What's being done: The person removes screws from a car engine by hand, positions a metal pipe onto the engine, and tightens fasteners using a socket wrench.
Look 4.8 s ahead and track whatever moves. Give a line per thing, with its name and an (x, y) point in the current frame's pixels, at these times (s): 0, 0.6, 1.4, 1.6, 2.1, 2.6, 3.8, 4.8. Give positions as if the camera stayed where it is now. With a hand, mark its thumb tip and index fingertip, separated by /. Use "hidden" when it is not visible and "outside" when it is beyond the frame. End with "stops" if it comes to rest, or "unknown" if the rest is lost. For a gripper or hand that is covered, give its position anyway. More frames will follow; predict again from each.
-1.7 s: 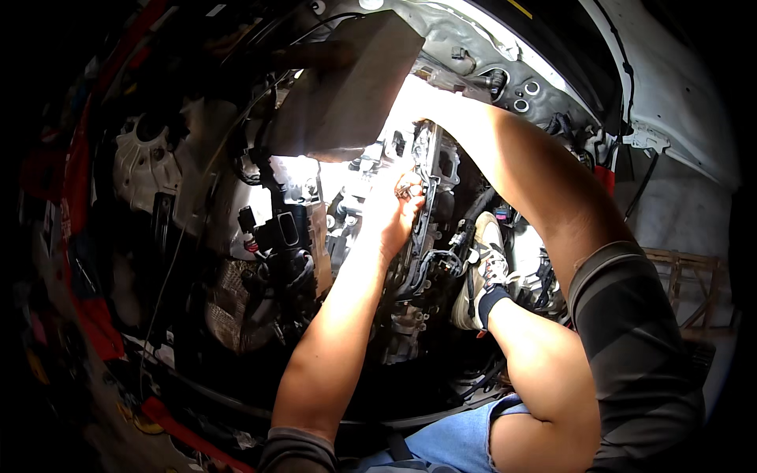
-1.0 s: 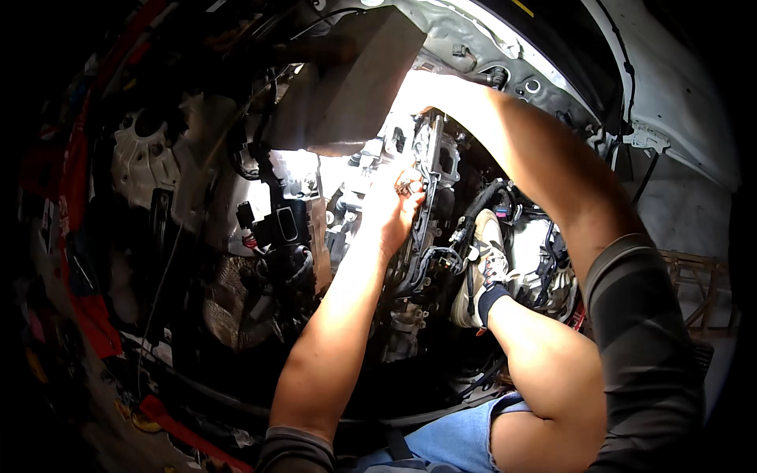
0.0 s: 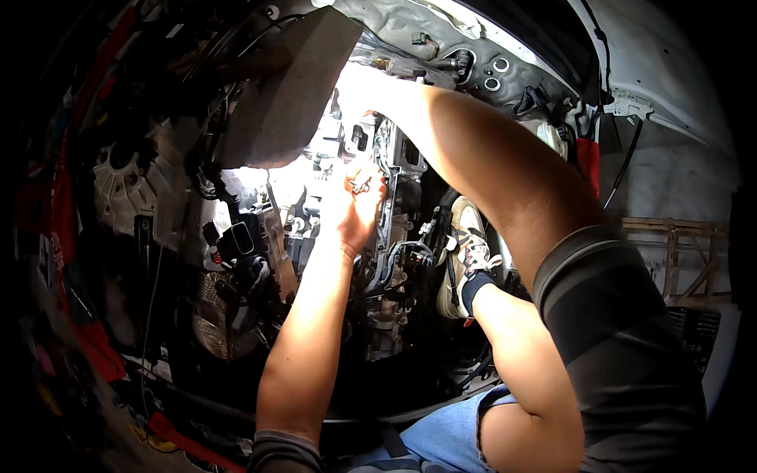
handful of small metal screws: (361, 186) (351, 190) (403, 191) (401, 178) (397, 150) (401, 147) (400, 158) (406, 153)
small silver screw: hidden hidden (421, 189) (425, 136) (401, 92) (392, 100) hidden hidden
left hand: (341, 161)/(367, 153) (340, 163)/(367, 154) (392, 171)/(404, 159) (409, 155)/(415, 156) (384, 141)/(381, 135) (377, 135)/(386, 125) (378, 144)/(389, 138) (403, 140)/(390, 134)
right hand: (350, 102)/(351, 97) (361, 112)/(353, 104) (440, 189)/(439, 177) (440, 142)/(440, 133) (408, 93)/(404, 86) (399, 98)/(401, 93) (389, 110)/(394, 110) (403, 103)/(410, 101)

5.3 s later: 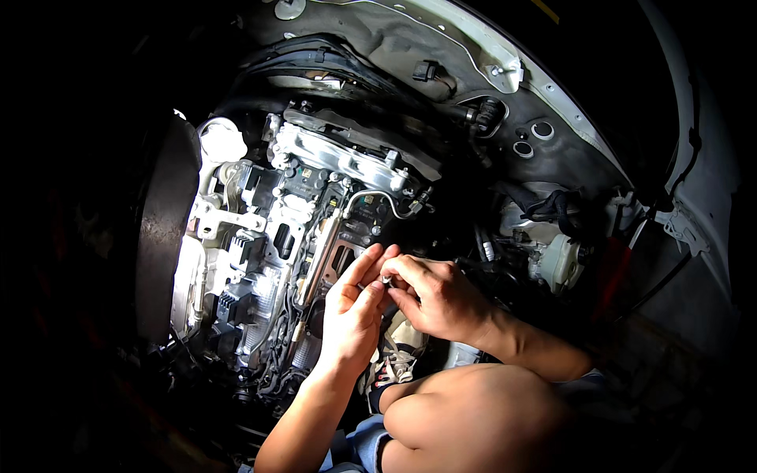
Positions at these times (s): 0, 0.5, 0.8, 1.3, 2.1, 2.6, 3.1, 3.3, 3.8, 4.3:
small silver screw: (387, 280) (414, 193) (400, 199) (404, 199) (400, 197) hidden hidden hidden hidden hidden
left hand: (383, 279)/(379, 246) (386, 249)/(366, 213) (395, 232)/(373, 200) (392, 225)/(382, 203) stops
right hand: (393, 290)/(391, 271) (415, 197)/(416, 187) (410, 205)/(407, 198) (413, 206)/(416, 208) (410, 206)/(406, 195) (408, 207)/(405, 196) stops

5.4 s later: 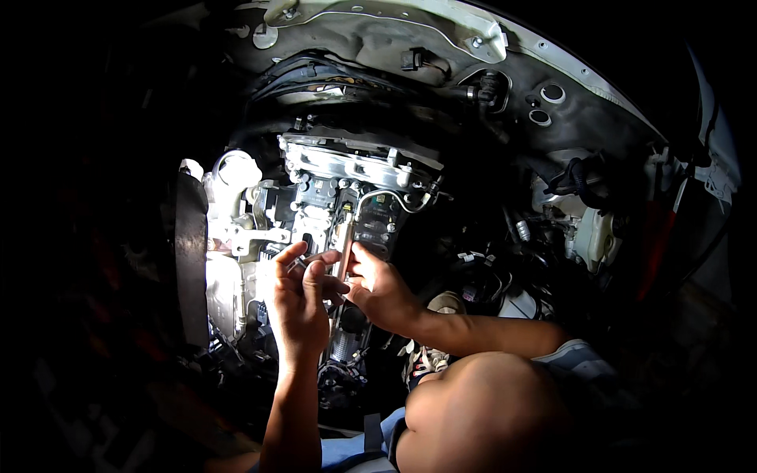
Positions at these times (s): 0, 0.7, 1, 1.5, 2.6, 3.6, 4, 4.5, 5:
metal fuel pipe with curved end: (354, 219) (350, 220) (349, 220) (346, 224) (333, 228) stops
left hand: (315, 260)/(304, 244) (344, 199)/(343, 189) (340, 198)/(342, 192) (337, 201)/(333, 204) (325, 212)/(321, 208) (331, 209)/(334, 211) (330, 208)/(331, 209) (333, 205)/(331, 209) (328, 212)/(327, 214)
right hand: (347, 282)/(349, 242) (387, 211)/(371, 187) (383, 214)/(371, 196) (330, 274)/(339, 281) (320, 274)/(329, 277) stops

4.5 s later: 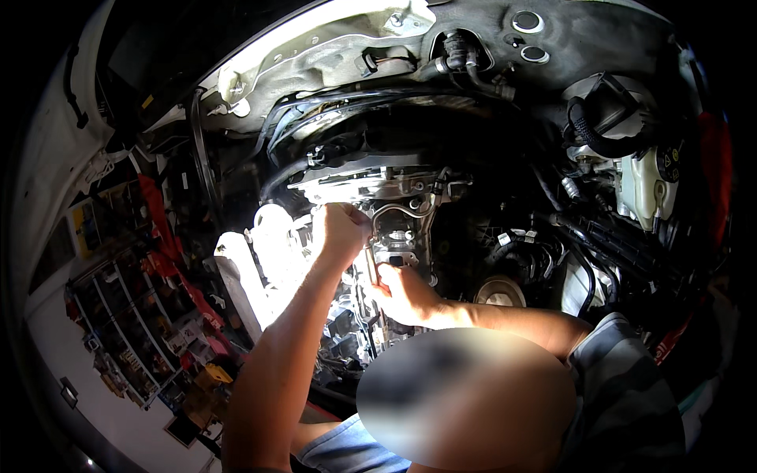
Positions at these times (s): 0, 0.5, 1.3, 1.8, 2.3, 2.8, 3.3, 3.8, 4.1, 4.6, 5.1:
metal fuel pipe with curved end: (371, 239) (371, 241) (378, 239) (385, 223) (381, 226) (391, 216) (386, 228) (398, 229) (401, 223) (409, 219) (409, 219)
left hand: (366, 221)/(364, 226) (364, 229)/(363, 231) (373, 230)/(375, 232) (377, 243)/(375, 232) (378, 245)/(376, 229) (392, 243)/(379, 218) (381, 239)/(359, 222) (383, 197)/(375, 213) (387, 195)/(377, 209) (397, 270)/(361, 257) (365, 226)/(371, 243)
right hand: (369, 288)/(380, 287) (368, 290)/(381, 289) (373, 290)/(389, 292) (373, 290)/(378, 285) (377, 292)/(379, 286) (384, 287)/(383, 276) (422, 196)/(446, 186) (433, 199)/(446, 188) (432, 195)/(443, 184) (386, 200)/(390, 177) (368, 205)/(376, 186)

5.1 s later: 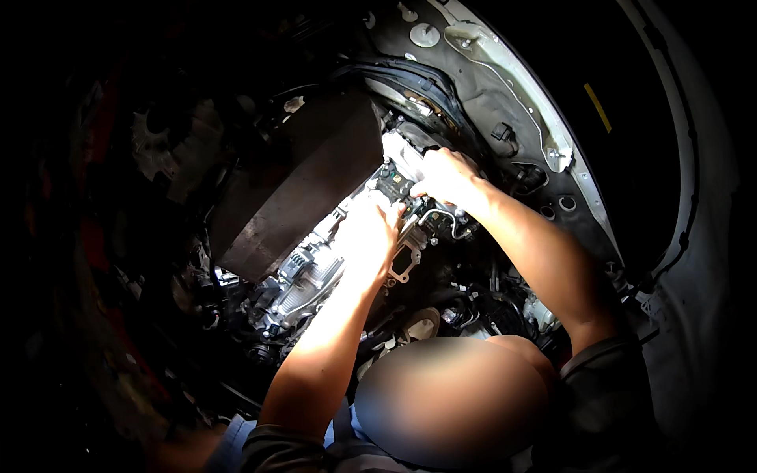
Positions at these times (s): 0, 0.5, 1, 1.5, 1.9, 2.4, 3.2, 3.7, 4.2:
chrome socket wrench: hidden hidden hidden hidden (67, 232) (101, 194) (348, 337) hidden hidden
left hand: (399, 204)/(379, 218) (397, 193)/(383, 214) (372, 183)/(367, 190) (411, 259)/(403, 246) (117, 293)/(111, 283) (114, 195)/(111, 197) (315, 371)/(319, 353) (309, 330)/(311, 314) (358, 272)/(356, 246)
right hand: (413, 192)/(429, 188) (390, 171)/(405, 164) (373, 155)/(383, 153) (403, 145)/(411, 138) (502, 189)/(507, 176) (456, 374)/(459, 353) (378, 311)/(372, 303) (404, 182)/(402, 157) (392, 176)/(408, 166)

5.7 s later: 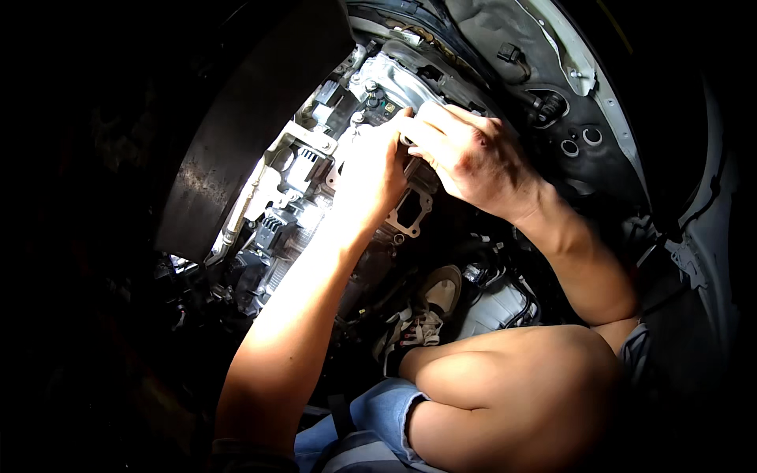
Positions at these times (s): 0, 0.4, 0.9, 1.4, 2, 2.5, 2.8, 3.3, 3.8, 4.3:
chrome socket wrench: (408, 138) (402, 137) (403, 140) hidden hidden (408, 128) (407, 129) (406, 130) (405, 132) (414, 114)
left hand: (395, 152)/(412, 118) (404, 143)/(406, 129) (395, 148)/(396, 138) (393, 148)/(400, 134) (391, 146)/(398, 133) (389, 142)/(393, 124) (395, 144)/(401, 127) (393, 143)/(392, 123) (397, 146)/(401, 131) (387, 150)/(378, 113)
right hand: (424, 142)/(418, 128) (408, 137)/(427, 131) (401, 133)/(403, 118) (405, 134)/(403, 130) (396, 147)/(420, 125) (394, 135)/(424, 119) (410, 132)/(420, 123) (385, 139)/(396, 116) (394, 139)/(402, 121) (425, 106)/(441, 102)

